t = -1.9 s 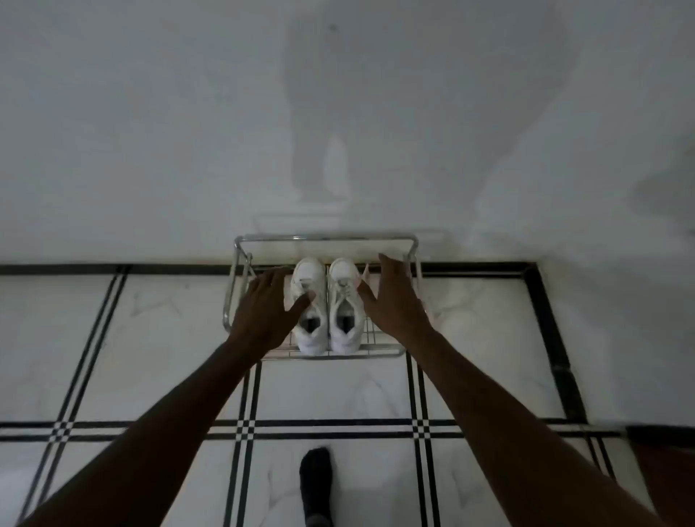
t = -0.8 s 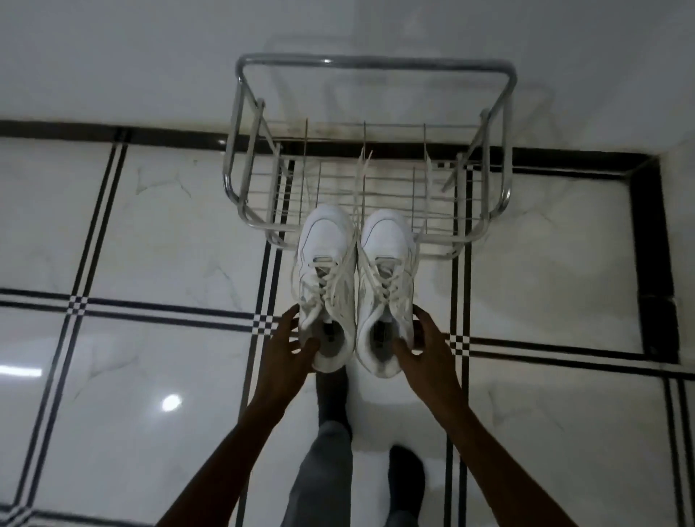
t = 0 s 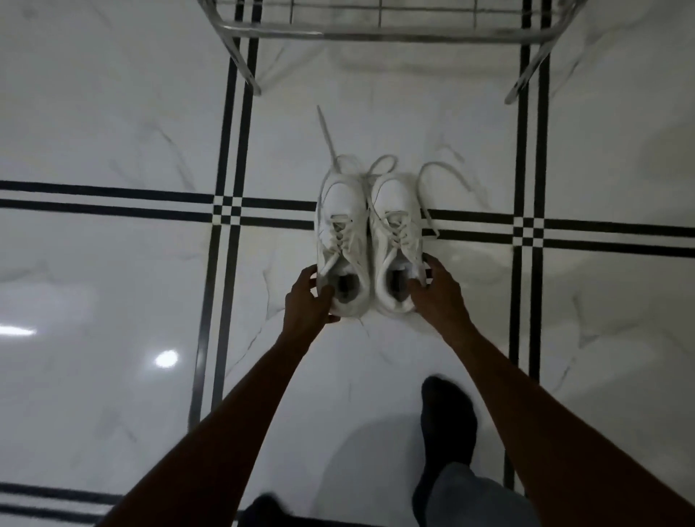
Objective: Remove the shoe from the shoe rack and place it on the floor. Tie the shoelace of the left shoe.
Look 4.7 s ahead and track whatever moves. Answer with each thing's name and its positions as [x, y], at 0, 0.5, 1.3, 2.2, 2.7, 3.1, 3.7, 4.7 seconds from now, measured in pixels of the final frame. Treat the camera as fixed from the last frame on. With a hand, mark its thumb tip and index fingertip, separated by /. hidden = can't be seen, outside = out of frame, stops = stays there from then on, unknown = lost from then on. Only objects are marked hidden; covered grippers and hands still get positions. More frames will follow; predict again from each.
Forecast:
white lace-up sneaker: [343, 244] [343, 257] [325, 277] [314, 297] [318, 285] [313, 292] [320, 281] [322, 274]
white lace-up sneaker: [396, 244] [393, 262] stops
left hand: [330, 285]/[319, 267] [335, 253]/[327, 249] [301, 258]/[299, 262] [298, 235]/[312, 241] [294, 239]/[312, 245] [260, 226]/[279, 245] [241, 245]/[240, 241] [262, 276]/[275, 267]
right hand: [409, 274]/[418, 257] [348, 249]/[353, 258] [350, 253]/[350, 248] [294, 270]/[295, 273] [321, 248]/[324, 243] [332, 229]/[326, 237] [365, 225]/[384, 208] [364, 279]/[361, 280]

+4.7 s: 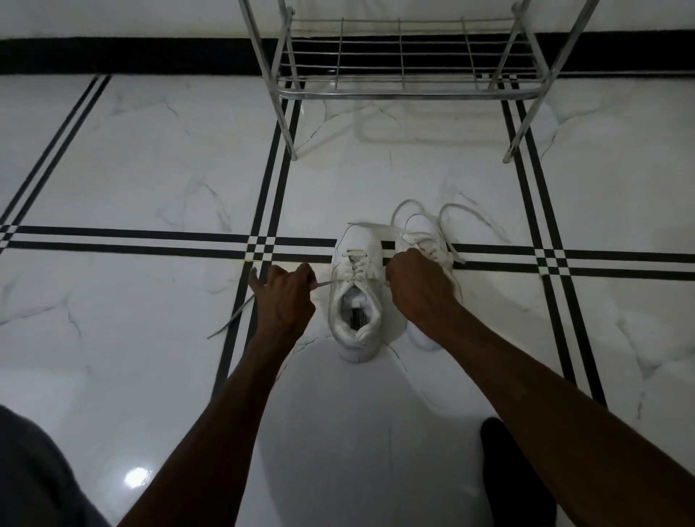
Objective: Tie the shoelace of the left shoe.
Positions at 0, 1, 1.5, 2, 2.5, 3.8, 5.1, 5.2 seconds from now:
left hand: [295, 297]/[308, 287] [313, 293]/[325, 281] [311, 293]/[320, 302] [312, 253]/[331, 271] [331, 247]/[342, 244] [338, 260]/[347, 250] [331, 286]/[337, 277] [329, 283]/[330, 284]
right hand: [401, 294]/[398, 294] [386, 295]/[386, 300] [385, 284]/[378, 283] [375, 250]/[370, 265] [357, 252]/[350, 238] [346, 259]/[355, 252] [389, 282]/[380, 281] [389, 283]/[386, 285]

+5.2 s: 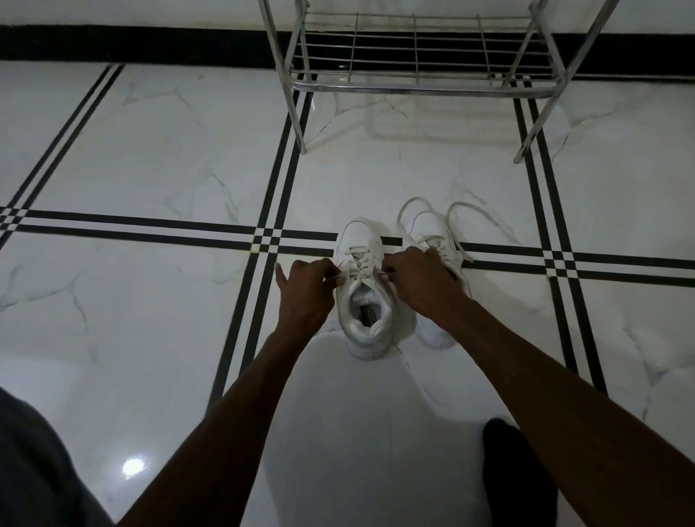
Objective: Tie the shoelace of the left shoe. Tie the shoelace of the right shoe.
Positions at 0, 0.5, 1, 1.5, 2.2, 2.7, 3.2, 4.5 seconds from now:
white lace-up sneaker: [364, 287] [362, 287] [324, 272] [333, 267] stops
white lace-up sneaker: [441, 266] [441, 266] [441, 266] [453, 276] [444, 290] [439, 293] [450, 295] [434, 296]
left hand: [336, 276]/[336, 278] [326, 282]/[329, 284] [302, 243]/[314, 259] [422, 262]/[412, 262] [425, 275]/[414, 269] [400, 268]/[399, 267] [419, 220]/[420, 235] [324, 236]/[315, 252]
right hand: [396, 279]/[393, 281] [395, 278]/[395, 283] [350, 278]/[349, 268] [456, 240]/[468, 255] [431, 267]/[431, 266] [437, 266]/[444, 270] [413, 266]/[401, 265] [474, 277]/[473, 293]

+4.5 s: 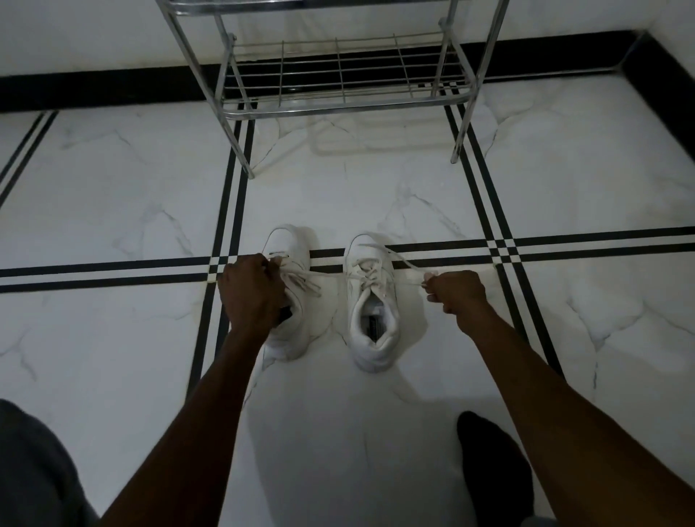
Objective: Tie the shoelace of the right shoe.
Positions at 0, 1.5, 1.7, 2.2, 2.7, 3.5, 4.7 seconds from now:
left hand: [272, 256]/[267, 273] [343, 293]/[347, 290] [339, 299]/[345, 277] [329, 307]/[337, 307] [342, 242]/[355, 267] [360, 259]/[365, 244] [351, 268]/[356, 245]
right hand: [423, 275]/[426, 289] [396, 286]/[391, 284] [396, 285]/[392, 282] [395, 289]/[398, 287] [408, 229]/[386, 247] [374, 256]/[373, 249] [370, 266]/[373, 261]

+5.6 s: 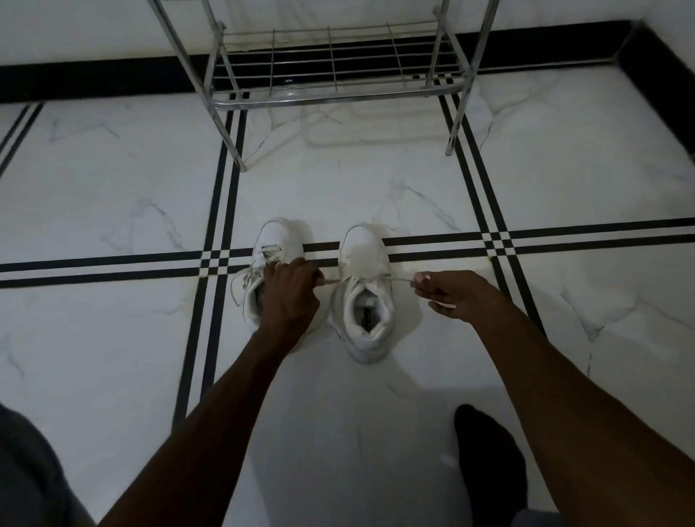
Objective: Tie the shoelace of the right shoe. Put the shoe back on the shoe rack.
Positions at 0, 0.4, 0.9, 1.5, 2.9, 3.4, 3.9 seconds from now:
white lace-up sneaker: [265, 276] [265, 276] [265, 276] [265, 276] [316, 211] outside outside
white lace-up sneaker: [365, 291] [365, 292] [365, 292] [366, 292] [375, 209] outside outside
left hand: [307, 284]/[316, 284] [302, 289]/[314, 289] [339, 279]/[341, 286] [329, 289]/[339, 291] [303, 236]/[289, 210] outside outside
right hand: [415, 280]/[413, 281] [416, 279]/[418, 277] [385, 280]/[383, 275] [400, 280]/[395, 281] [390, 225]/[394, 205] outside outside

